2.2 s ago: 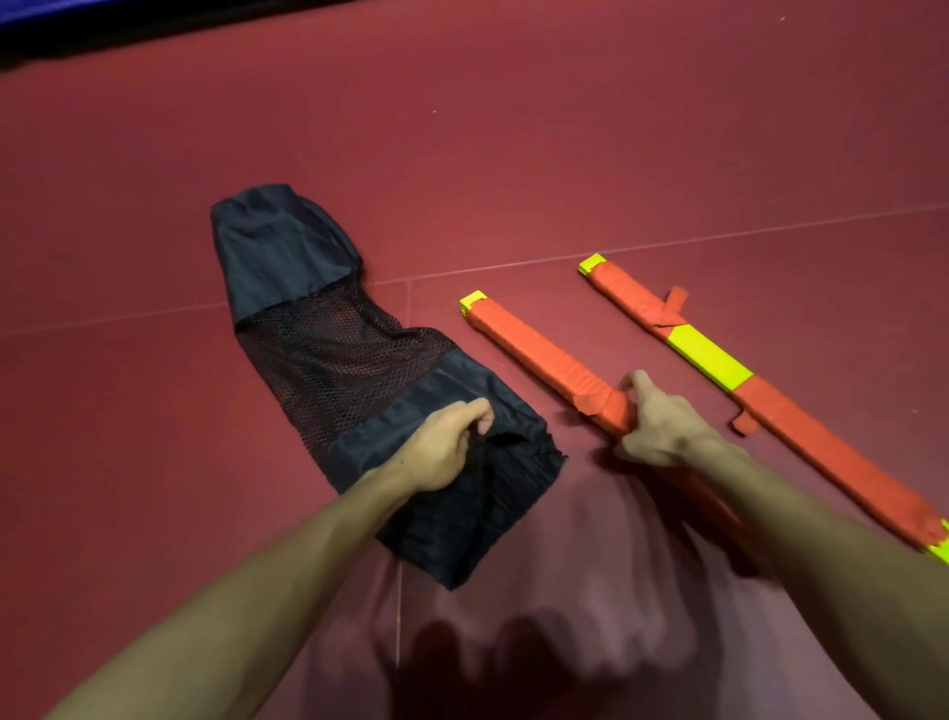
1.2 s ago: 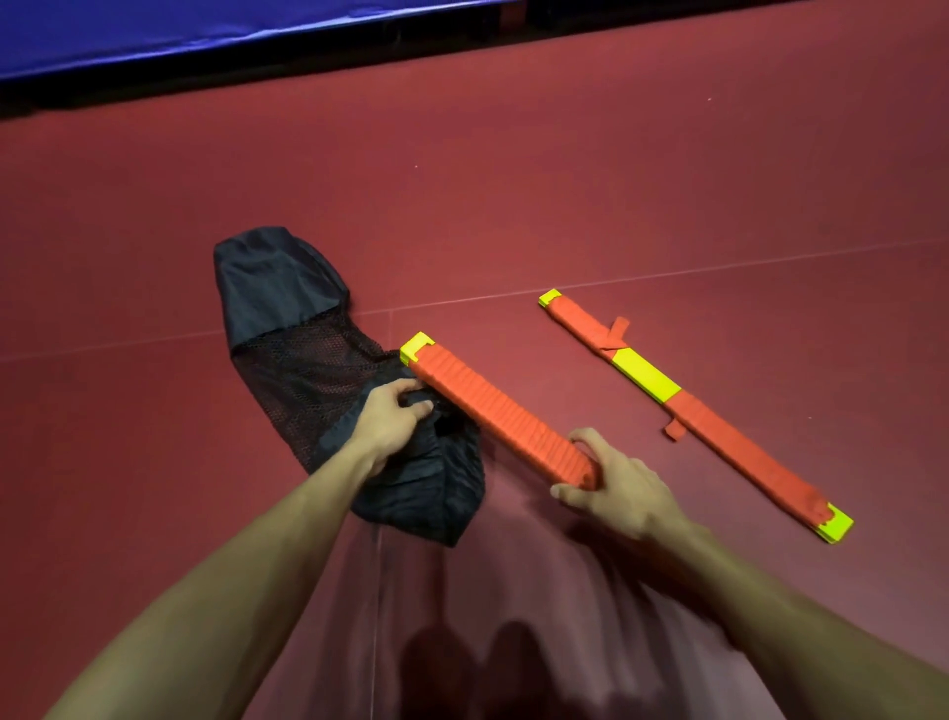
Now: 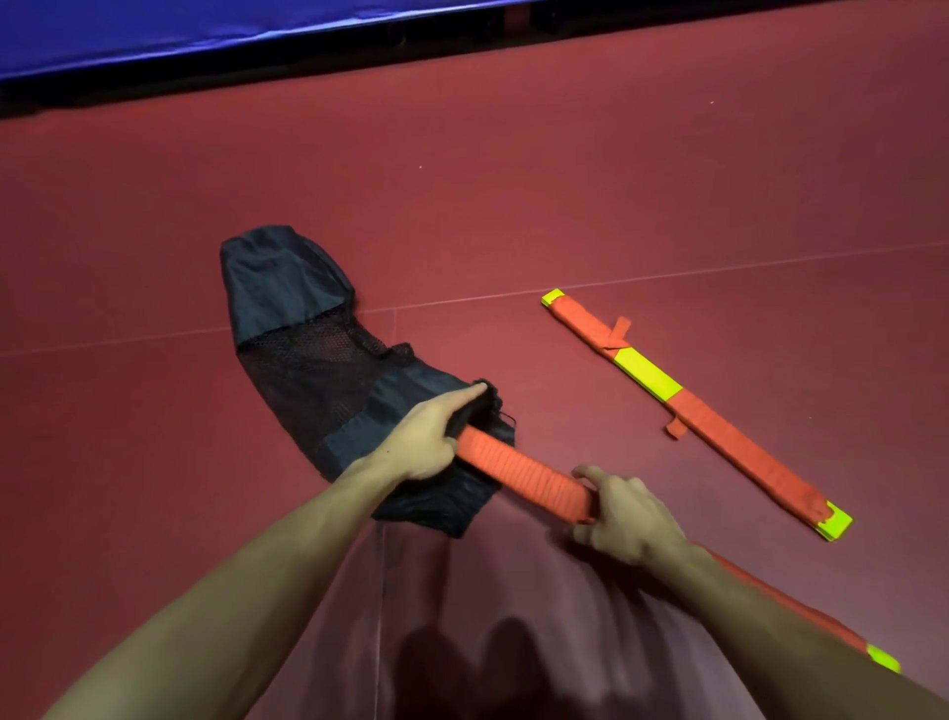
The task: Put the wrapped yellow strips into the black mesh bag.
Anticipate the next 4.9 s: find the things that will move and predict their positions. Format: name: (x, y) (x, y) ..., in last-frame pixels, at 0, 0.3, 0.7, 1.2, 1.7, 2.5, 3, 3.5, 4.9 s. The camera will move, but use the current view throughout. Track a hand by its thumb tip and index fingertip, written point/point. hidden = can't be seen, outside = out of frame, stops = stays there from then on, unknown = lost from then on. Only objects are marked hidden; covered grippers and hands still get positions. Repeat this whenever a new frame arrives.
black mesh drawstring bag: (348, 383) (362, 386) (380, 395) (395, 400) (391, 402) (381, 400) (392, 398) (404, 402) (389, 377)
yellow strips fully wrapped in orange strap: (615, 520) (563, 478) (548, 481) (548, 460) (544, 472) (502, 453) (462, 416) (452, 407) (468, 409)
left hand: (438, 443)/(476, 382) (479, 450)/(513, 394) (512, 493)/(548, 439) (473, 411)/(468, 386) (451, 395)/(441, 376) (445, 386)/(444, 388) (476, 413)/(487, 411) (407, 370)/(392, 357) (455, 393)/(464, 383)
right hand: (562, 529)/(571, 474) (534, 493)/(559, 461) (532, 477)/(535, 409) (531, 486)/(567, 459) (526, 487)/(537, 434) (500, 470)/(516, 440) (471, 433)/(465, 367) (459, 405)/(481, 410) (452, 389)/(450, 357)

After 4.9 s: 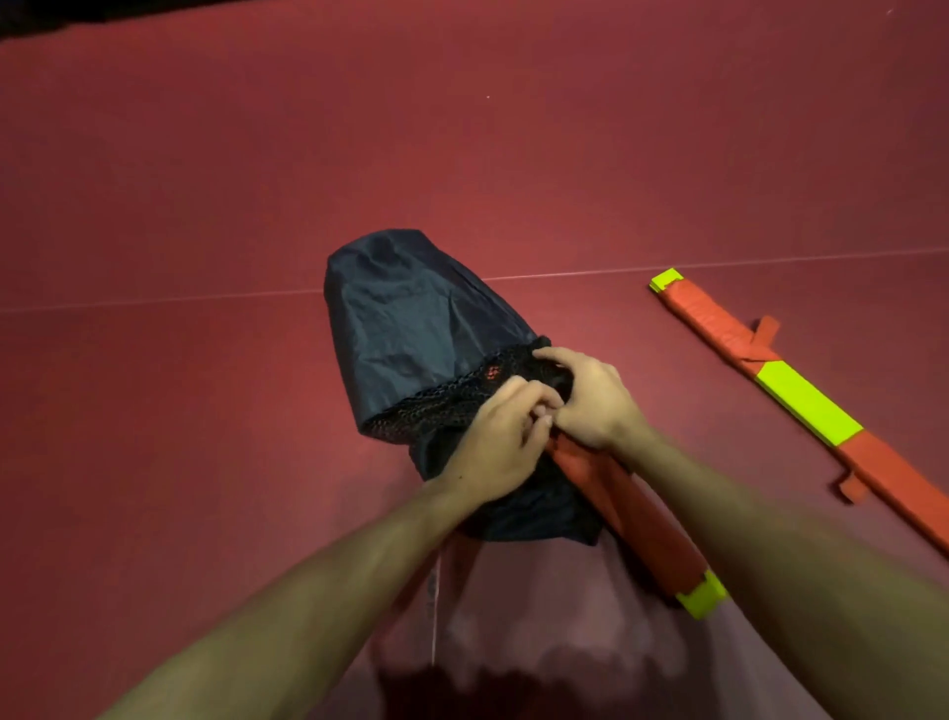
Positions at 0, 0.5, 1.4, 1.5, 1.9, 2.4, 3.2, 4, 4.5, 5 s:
black mesh drawstring bag: (452, 386) (471, 386) (464, 393) (460, 393) (469, 394) (486, 408) (480, 405) (476, 399) (477, 402) (486, 399)
orange-wrapped yellow strips with bare middle: (854, 442) (848, 434) (762, 536) (764, 558) (775, 629) (714, 568) (721, 548) (692, 528) (634, 481) (632, 469)
left hand: (543, 416)/(555, 405) (542, 416)/(539, 397) (530, 426)/(532, 363) (529, 425)/(534, 355) (528, 429)/(548, 358) (561, 458)/(613, 391) (531, 396)/(516, 367) (553, 394)/(561, 387) (575, 405)/(577, 398) (562, 388)/(548, 351)
right hand: (536, 408)/(532, 361) (786, 442)/(831, 413) (694, 530)/(704, 458) (700, 552)/(707, 473) (723, 615)/(719, 526) (660, 559)/(662, 478) (635, 525)/(657, 490) (618, 510)/(634, 457) (581, 477)/(599, 436) (639, 537)/(657, 465)

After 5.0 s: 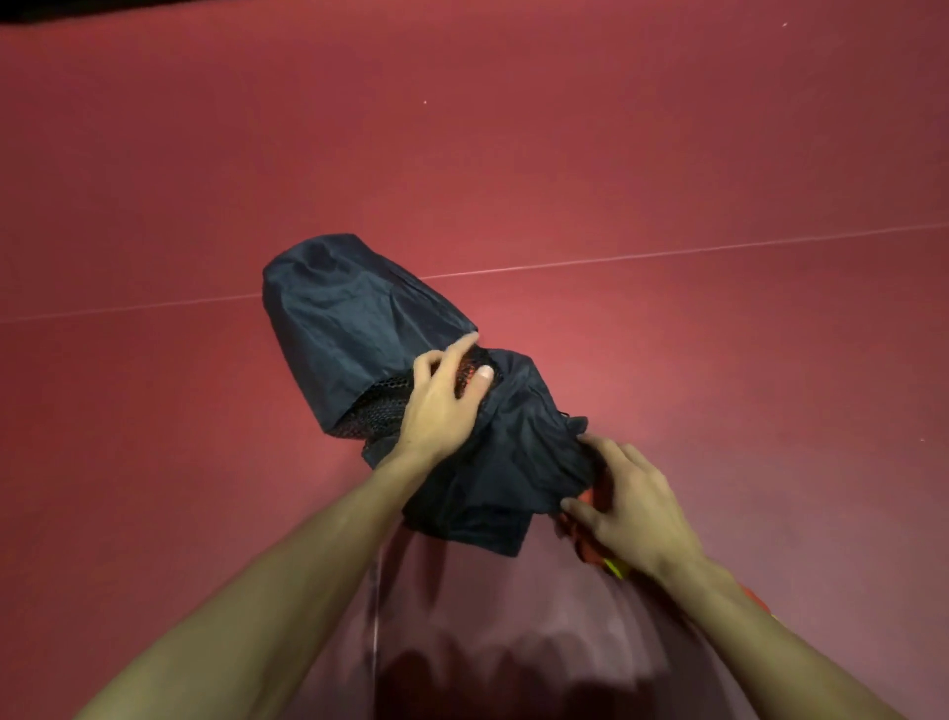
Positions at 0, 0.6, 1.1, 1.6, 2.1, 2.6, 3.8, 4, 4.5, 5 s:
black mesh drawstring bag: (418, 389) (415, 391) (415, 388) (421, 391) (397, 332) outside hidden hidden hidden hidden
yellow strips fully wrapped in orange strap: hidden hidden (490, 435) (496, 435) (496, 408) hidden hidden hidden hidden hidden
orange-wrapped yellow strips with bare middle: (556, 445) (514, 431) (504, 422) (511, 419) (509, 374) hidden hidden hidden hidden hidden
left hand: (489, 375)/(477, 341) (496, 406)/(487, 374) (532, 458)/(487, 436) (543, 472)/(526, 460) (475, 361)/(479, 367) unknown
right hand: (563, 506)/(579, 440) (530, 451)/(522, 405) (543, 446)/(552, 445) (553, 447)/(551, 446) (524, 339)/(499, 344) outside unknown

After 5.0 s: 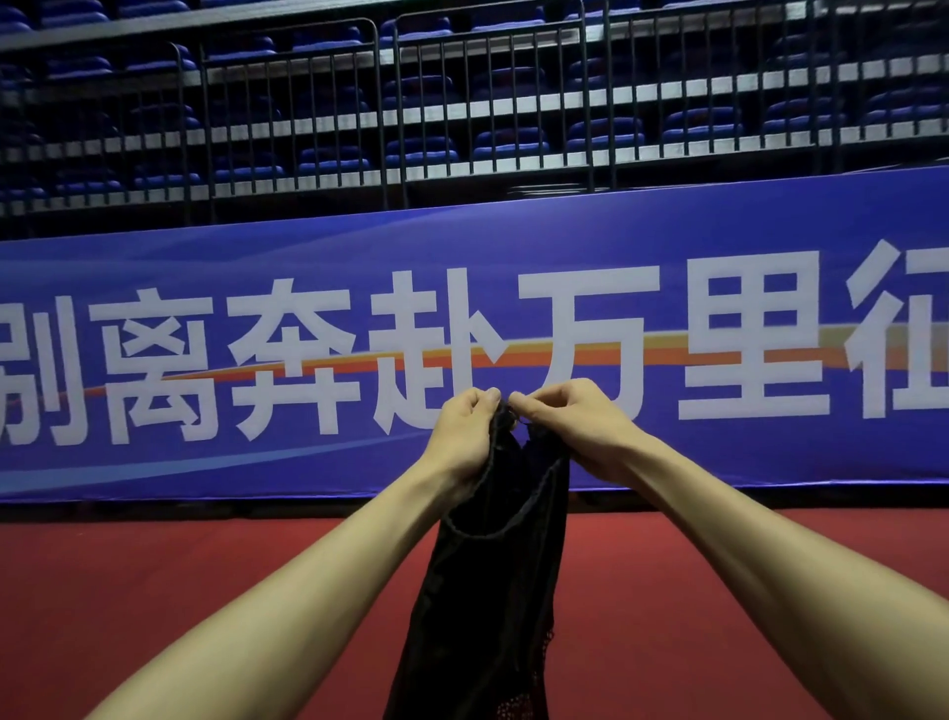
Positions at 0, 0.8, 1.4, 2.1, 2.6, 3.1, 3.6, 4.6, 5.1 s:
black mesh drawstring bag: (482, 624) (450, 616) (467, 609) (498, 606) (504, 603) (508, 611) (510, 611) (566, 652) (593, 685)
left hand: (493, 386)/(509, 411) (548, 444)/(545, 403) (510, 402)/(508, 404) (527, 395)/(538, 420) (531, 393)/(543, 420) (534, 402)/(542, 428) (509, 370)/(511, 373) outside/(536, 590) outside/(557, 643)
right hand: (507, 397)/(508, 427) (567, 336)/(556, 355) (524, 410)/(528, 385) (626, 333)/(608, 349) (531, 385)/(564, 331) (550, 395)/(576, 408) (575, 380)/(588, 367) (546, 494)/(548, 456) (641, 521)/(649, 492)

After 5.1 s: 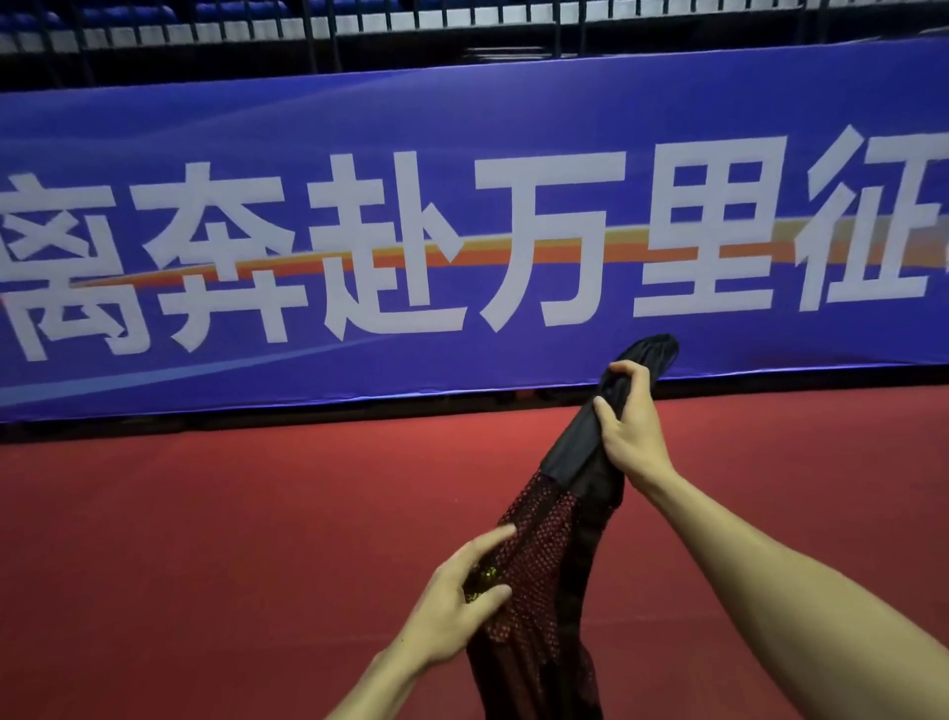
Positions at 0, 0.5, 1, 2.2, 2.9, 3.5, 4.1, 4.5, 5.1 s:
black mesh drawstring bag: (546, 549) (506, 598) (506, 610) (504, 648) (489, 552) (462, 443) (409, 120) (425, 88) (437, 97)
left hand: (510, 584)/(512, 516) (486, 628)/(492, 569) (478, 584)/(478, 530) (475, 622)/(481, 551) (431, 516)/(391, 474) (394, 425)/(356, 400) (334, 106)/(296, 73) (364, 64)/(325, 44) (411, 87)/(375, 84)
right hand: (598, 400)/(608, 371) (594, 508)/(595, 485) (597, 550)/(604, 529) (559, 612)/(576, 604) (537, 533)/(540, 533) (539, 435)/(546, 441) (526, 105)/(564, 112) (524, 72)/(563, 80) (503, 70)/(526, 74)

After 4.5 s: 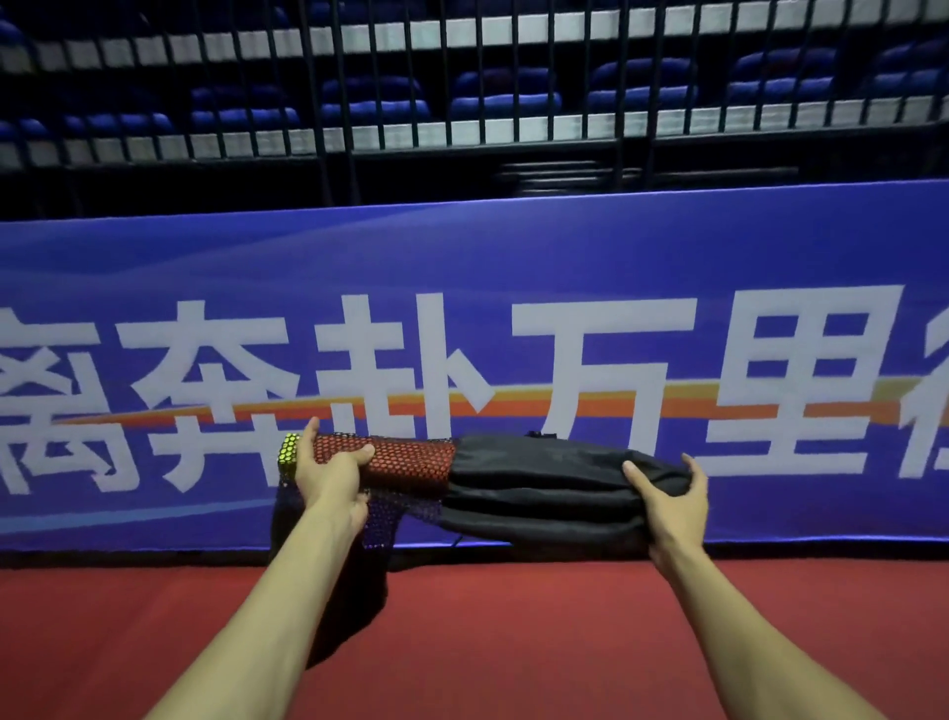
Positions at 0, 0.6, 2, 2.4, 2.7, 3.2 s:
black mesh drawstring bag: (467, 493) (474, 319) (464, 186) (462, 192) stops
left hand: (374, 454)/(316, 414) (441, 301)/(395, 290) (451, 175)/(420, 172) (447, 188)/(427, 189) (452, 190)/(440, 179) (449, 189)/(438, 188)
right hand: (621, 461)/(676, 449) (564, 289)/(594, 293) (522, 172)/(548, 170) (515, 181)/(540, 175) (508, 189)/(525, 176) (508, 190)/(522, 183)

